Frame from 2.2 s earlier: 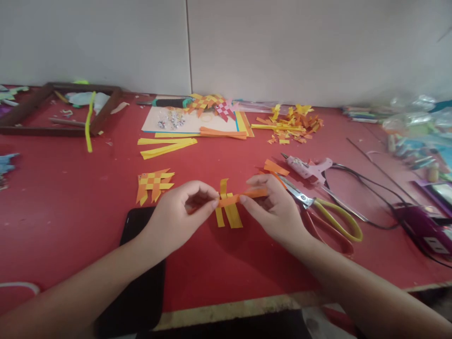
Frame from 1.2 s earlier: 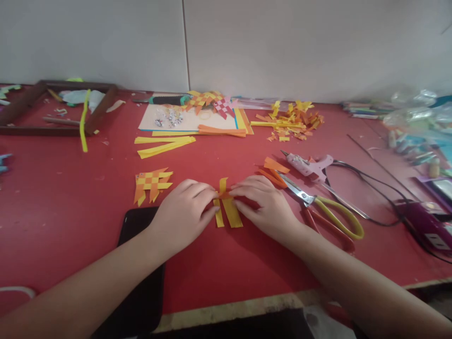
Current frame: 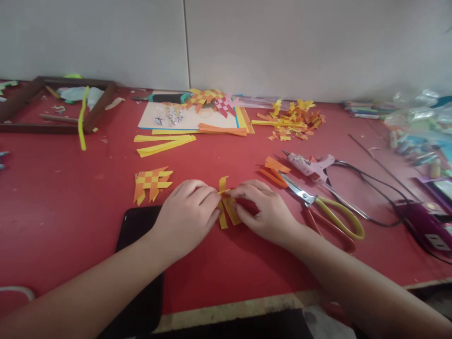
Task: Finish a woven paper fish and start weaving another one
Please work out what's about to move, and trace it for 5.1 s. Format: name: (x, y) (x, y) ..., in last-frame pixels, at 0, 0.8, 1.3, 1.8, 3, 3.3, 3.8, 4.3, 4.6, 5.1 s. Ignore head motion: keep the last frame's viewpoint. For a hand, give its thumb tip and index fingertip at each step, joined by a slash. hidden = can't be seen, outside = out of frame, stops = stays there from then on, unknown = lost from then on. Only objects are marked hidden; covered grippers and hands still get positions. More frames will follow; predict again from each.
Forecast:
orange paper strip: (226, 193) (223, 195) (214, 195) (214, 195) (223, 193) (223, 193) (227, 193) (219, 193) stops
yellow paper strip: (225, 199) (224, 196) (225, 199) (224, 197) (224, 199) (225, 201) (225, 198) (230, 204) stops
left hand: (218, 206)/(219, 201) (220, 213)/(216, 207) (217, 214)/(216, 215) (218, 214)/(216, 212) (222, 213)/(219, 210) (222, 215)/(218, 211) (216, 212)/(218, 210) (220, 212)/(222, 207) (220, 212)/(219, 208) (223, 214)/(221, 207)
right hand: (239, 203)/(232, 199) (236, 204)/(228, 197) (237, 204)/(223, 197) (236, 204)/(222, 196) (238, 209)/(235, 199) (238, 207)/(231, 196) (234, 197)/(235, 162) (234, 204)/(221, 201) (244, 207)/(220, 201) (241, 203)/(231, 198)

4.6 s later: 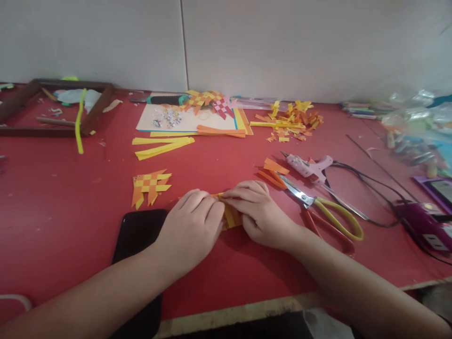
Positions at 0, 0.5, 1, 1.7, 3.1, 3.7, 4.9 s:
orange paper strip: (218, 196) (216, 196) (229, 193) (217, 196) (245, 169) (238, 171) (238, 171)
yellow paper strip: (224, 225) (224, 226) (224, 226) (223, 225) (222, 217) stops
yellow paper strip: (229, 213) (227, 210) (225, 207) (229, 202) (220, 193) stops
yellow paper strip: (237, 218) (236, 212) (235, 213) (237, 214) (236, 207) stops
pink hot glue gun: (308, 168) (308, 168) (308, 168) (308, 168) (308, 168) (319, 164) (295, 178)
left hand: (219, 216)/(218, 210) (222, 217)/(220, 210) (222, 218)/(218, 213) (221, 217)/(221, 207) (221, 215)/(214, 211) (214, 214)/(213, 201) (226, 234)/(222, 215)
right hand: (243, 210)/(219, 204) (240, 206)/(229, 200) (244, 208)/(223, 202) (242, 207)/(225, 204) (258, 182)/(257, 183) (276, 176)/(267, 171) (298, 182)/(295, 181)

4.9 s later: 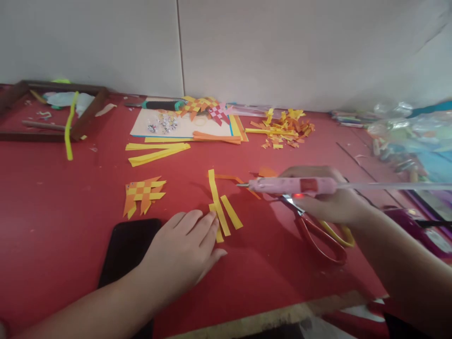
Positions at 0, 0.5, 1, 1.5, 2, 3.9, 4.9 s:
orange paper strip: (237, 179) (237, 179) (237, 179) (237, 179) (237, 179) (237, 179) (224, 196)
pink hot glue gun: (290, 186) (247, 195) (240, 194) (237, 192) (235, 193) (298, 165) (299, 168)
left hand: (222, 243)/(218, 224) (221, 243)/(217, 223) (223, 247)/(215, 226) (224, 248)/(215, 228) (224, 248)/(215, 226) (205, 218)/(203, 213) (184, 187)/(184, 181)
right hand: (292, 190)/(290, 189) (257, 199)/(266, 198) (254, 196)/(263, 197) (253, 194)/(248, 198) (251, 196)/(249, 200) (317, 164)/(299, 157) (247, 181)/(240, 179)

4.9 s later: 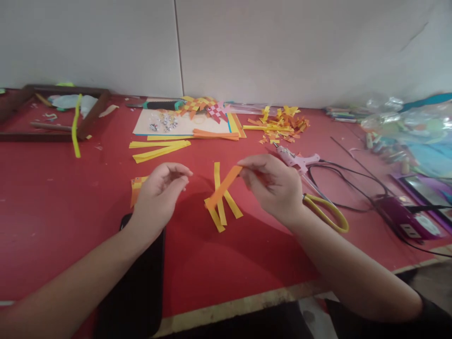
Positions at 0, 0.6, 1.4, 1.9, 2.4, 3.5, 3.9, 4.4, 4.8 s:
orange paper strip: (225, 186) (219, 232) (220, 198) (234, 195) (234, 195) (236, 192) (227, 207) (213, 212) (211, 202)
left hand: (187, 179)/(187, 174) (203, 205)/(216, 201) (213, 197)/(209, 204) (215, 223)/(210, 217) (220, 243)/(214, 220) (220, 239)/(215, 218) (207, 215)/(208, 223) (207, 211)/(204, 220) (200, 206)/(201, 204)
right hand: (245, 170)/(239, 168) (224, 199)/(221, 201) (217, 199)/(214, 201) (223, 198)/(219, 201) (222, 197)/(221, 201) (224, 196)/(223, 193) (217, 216)/(215, 209) (222, 216)/(217, 221) (228, 207)/(218, 208)

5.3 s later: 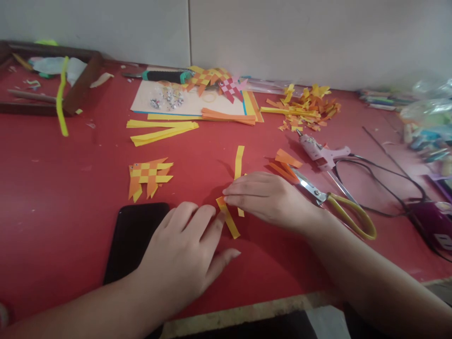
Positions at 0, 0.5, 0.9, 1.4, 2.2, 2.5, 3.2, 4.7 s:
orange paper strip: (222, 201) (221, 200) (221, 200) (220, 200) (221, 199) (215, 199) (260, 199) (242, 191)
left hand: (233, 246)/(222, 217) (232, 246)/(222, 215) (233, 246)/(222, 215) (234, 247)/(223, 215) (244, 259)/(223, 216) (219, 225)/(223, 202) (238, 196)/(232, 200) (237, 207)/(231, 189)
right hand: (238, 202)/(226, 206) (234, 201)/(224, 203) (232, 202)/(223, 204) (232, 201)/(222, 205) (232, 203)/(222, 207) (236, 201)/(225, 201) (246, 201)/(246, 192) (250, 184)/(255, 191)

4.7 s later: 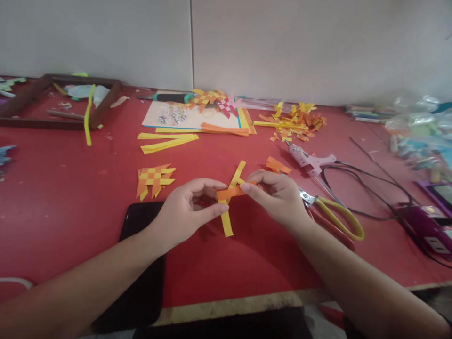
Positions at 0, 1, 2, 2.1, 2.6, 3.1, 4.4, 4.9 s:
orange paper strip: (234, 191) (228, 179) (217, 185) (206, 183) (219, 198) (221, 200) (218, 200) (223, 202)
yellow paper strip: (226, 218) (218, 206) (211, 206) (209, 204) (215, 218) (224, 227) (213, 221) (207, 223)
yellow paper strip: (234, 181) (227, 205) (252, 203) (250, 195) (244, 191) (254, 214) (237, 198) (232, 200)
left hand: (229, 204)/(225, 189) (220, 188)/(214, 180) (219, 187)/(215, 179) (215, 183)/(213, 174) (228, 202)/(224, 192) (230, 202)/(227, 198) (229, 204)/(222, 197) (228, 200)/(217, 198)
right hand: (240, 184)/(245, 192) (226, 200)/(237, 197) (242, 183)/(246, 188) (243, 180)/(246, 186) (241, 191)/(245, 193) (234, 197)/(235, 197) (241, 192)/(246, 192) (234, 201)/(236, 192)

